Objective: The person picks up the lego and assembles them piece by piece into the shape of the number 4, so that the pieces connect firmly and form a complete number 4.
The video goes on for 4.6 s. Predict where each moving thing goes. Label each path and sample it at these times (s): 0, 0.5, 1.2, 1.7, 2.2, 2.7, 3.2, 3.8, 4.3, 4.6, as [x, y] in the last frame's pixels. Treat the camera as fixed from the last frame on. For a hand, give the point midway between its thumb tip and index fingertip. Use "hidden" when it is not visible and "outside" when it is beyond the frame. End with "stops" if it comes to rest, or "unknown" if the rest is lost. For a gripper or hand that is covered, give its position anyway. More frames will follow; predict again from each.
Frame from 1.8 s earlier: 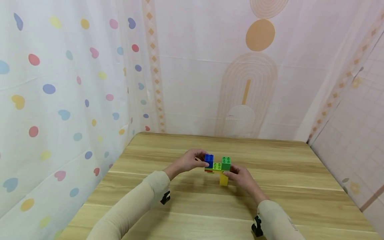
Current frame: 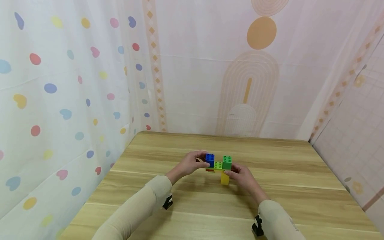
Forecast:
flat red lego brick: [210, 171] [210, 171] [210, 171] [210, 171] [210, 171] [212, 182] stops

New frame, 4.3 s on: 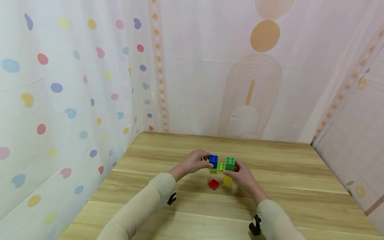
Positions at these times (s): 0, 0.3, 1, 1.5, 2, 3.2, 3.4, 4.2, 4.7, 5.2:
flat red lego brick: [214, 184] [214, 184] [214, 184] [216, 184] [215, 183] [208, 176] [208, 174] [211, 171] stops
left hand: [205, 161] [206, 161] [194, 165] [201, 182] [204, 184] [198, 172] [199, 170] [200, 162] [204, 157] [207, 158]

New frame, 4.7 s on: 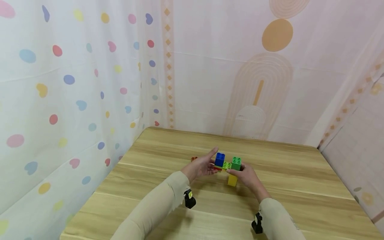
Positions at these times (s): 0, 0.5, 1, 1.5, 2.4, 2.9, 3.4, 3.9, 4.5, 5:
flat orange-brown lego brick: [194, 159] [194, 159] [194, 159] [194, 159] [195, 161] [195, 160] [194, 159] [197, 146] [215, 141] [230, 145]
left hand: [210, 155] [212, 156] [201, 150] [190, 153] [183, 157] [185, 158] [185, 159] [188, 146] [206, 141] [220, 144]

